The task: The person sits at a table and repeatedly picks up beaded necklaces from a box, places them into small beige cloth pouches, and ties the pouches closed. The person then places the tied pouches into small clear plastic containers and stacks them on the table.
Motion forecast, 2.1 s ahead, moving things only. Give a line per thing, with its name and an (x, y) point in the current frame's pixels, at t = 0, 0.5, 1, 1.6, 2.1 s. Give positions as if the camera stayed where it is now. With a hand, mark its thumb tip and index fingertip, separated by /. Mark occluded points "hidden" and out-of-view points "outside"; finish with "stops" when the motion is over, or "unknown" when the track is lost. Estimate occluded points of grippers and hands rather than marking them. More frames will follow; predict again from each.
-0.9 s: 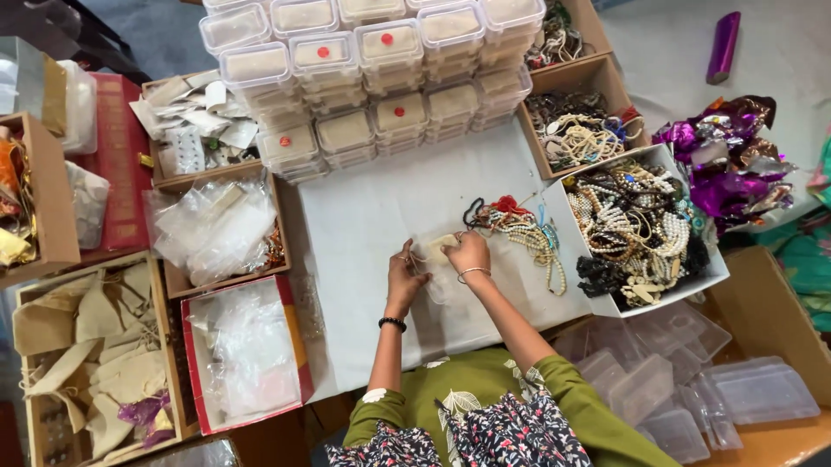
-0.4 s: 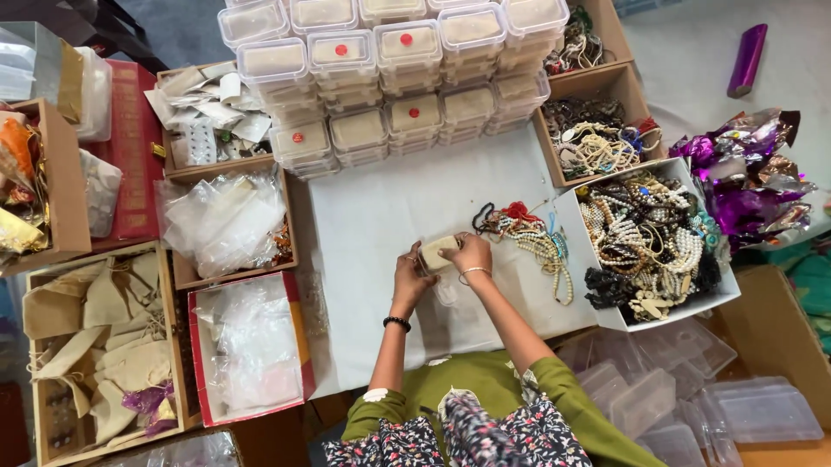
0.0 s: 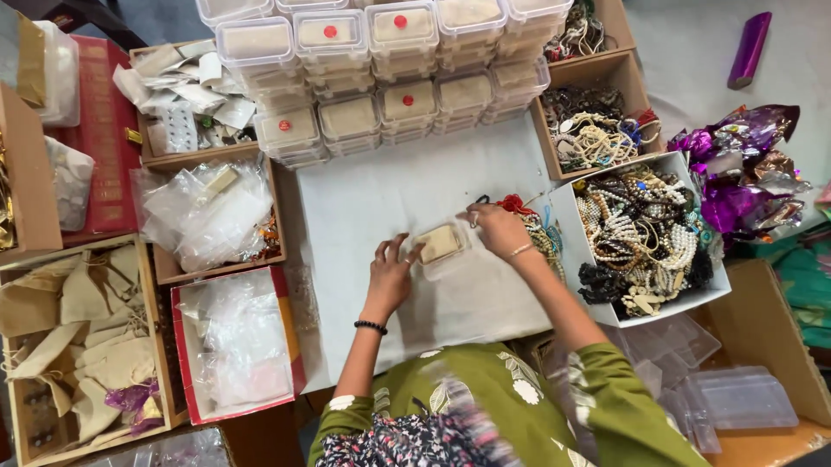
small clear plastic container: (440, 246) (434, 248) (433, 252) (442, 211) (526, 70)
small beige cloth pouch: (439, 243) (433, 247) (433, 251) (440, 210) (526, 69)
left hand: (403, 270)/(418, 237) (417, 249)/(405, 224) (413, 251)/(408, 236) (389, 289)/(386, 279) (392, 289)/(388, 278)
right hand: (473, 236)/(460, 213) (448, 242)/(443, 218) (448, 244)/(445, 230) (462, 215)/(462, 202) (515, 88)/(520, 88)

